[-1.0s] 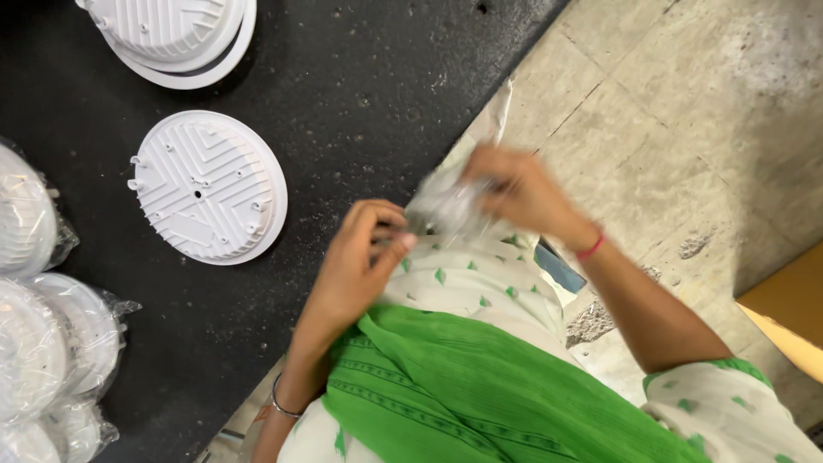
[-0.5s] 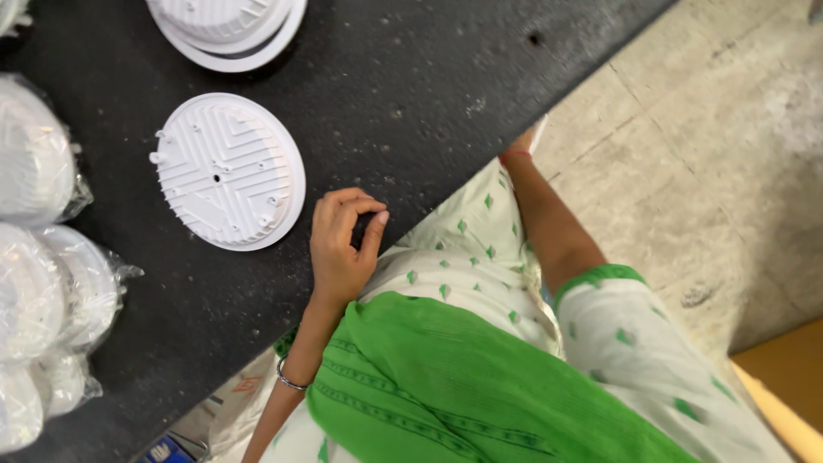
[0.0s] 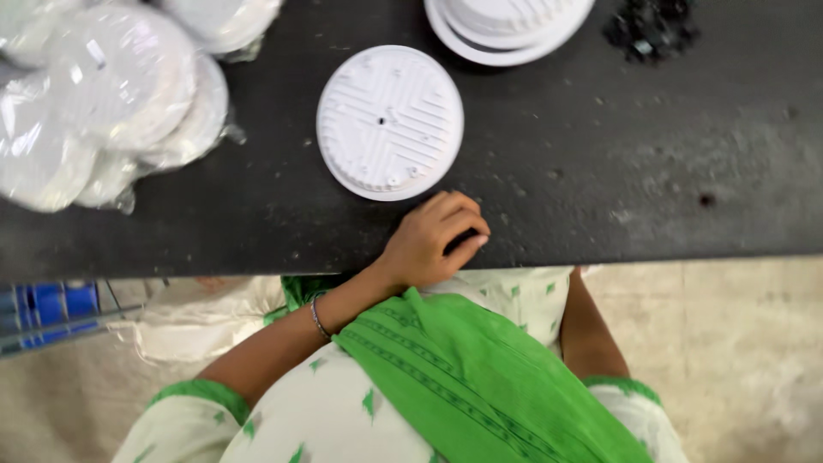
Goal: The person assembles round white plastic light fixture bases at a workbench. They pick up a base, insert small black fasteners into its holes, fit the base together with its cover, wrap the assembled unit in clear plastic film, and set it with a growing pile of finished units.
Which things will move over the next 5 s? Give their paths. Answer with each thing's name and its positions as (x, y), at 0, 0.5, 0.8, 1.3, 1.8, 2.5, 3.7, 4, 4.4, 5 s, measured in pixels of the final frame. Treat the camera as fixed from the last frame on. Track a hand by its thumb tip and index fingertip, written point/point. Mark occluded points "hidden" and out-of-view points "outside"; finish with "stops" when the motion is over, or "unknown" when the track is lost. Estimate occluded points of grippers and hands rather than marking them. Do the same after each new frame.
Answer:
round white ribbed fixture base: (390, 123) (390, 123) (390, 123) (390, 123) (390, 123) (369, 124) (381, 140) (381, 139) (382, 139) (392, 138)
small black fastener: hidden hidden hidden hidden hidden hidden hidden (589, 99) (576, 116) (575, 111)
left hand: (481, 240)/(478, 233) (487, 235)/(487, 225) (492, 229)/(492, 222) (493, 230)/(492, 221) (442, 231)/(446, 223) (347, 55)/(375, 40) (366, 87)/(386, 63) (365, 85)/(386, 62) (366, 85)/(385, 61) (378, 85)/(393, 61)
right hand: (552, 209)/(557, 206) (556, 188)/(562, 185) (563, 182)/(570, 179) (566, 197)/(576, 192) (584, 260)/(593, 256) (402, 199)/(428, 123) (633, 105)/(642, 82) (590, 106)/(595, 97) (580, 124)/(586, 112) (571, 116)/(580, 103)

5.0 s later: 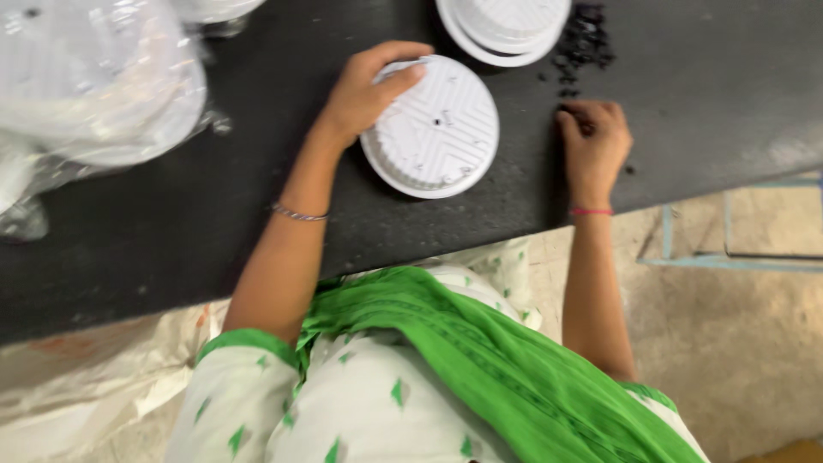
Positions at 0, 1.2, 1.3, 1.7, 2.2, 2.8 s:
small black fastener: (562, 108) (444, 118) (444, 117) (444, 118) hidden hidden
right hand: (565, 111)/(572, 101) (448, 124)/(440, 107) (448, 126)/(441, 106) (450, 111)/(448, 62) (449, 122)/(432, 40) (442, 119)/(417, 46)

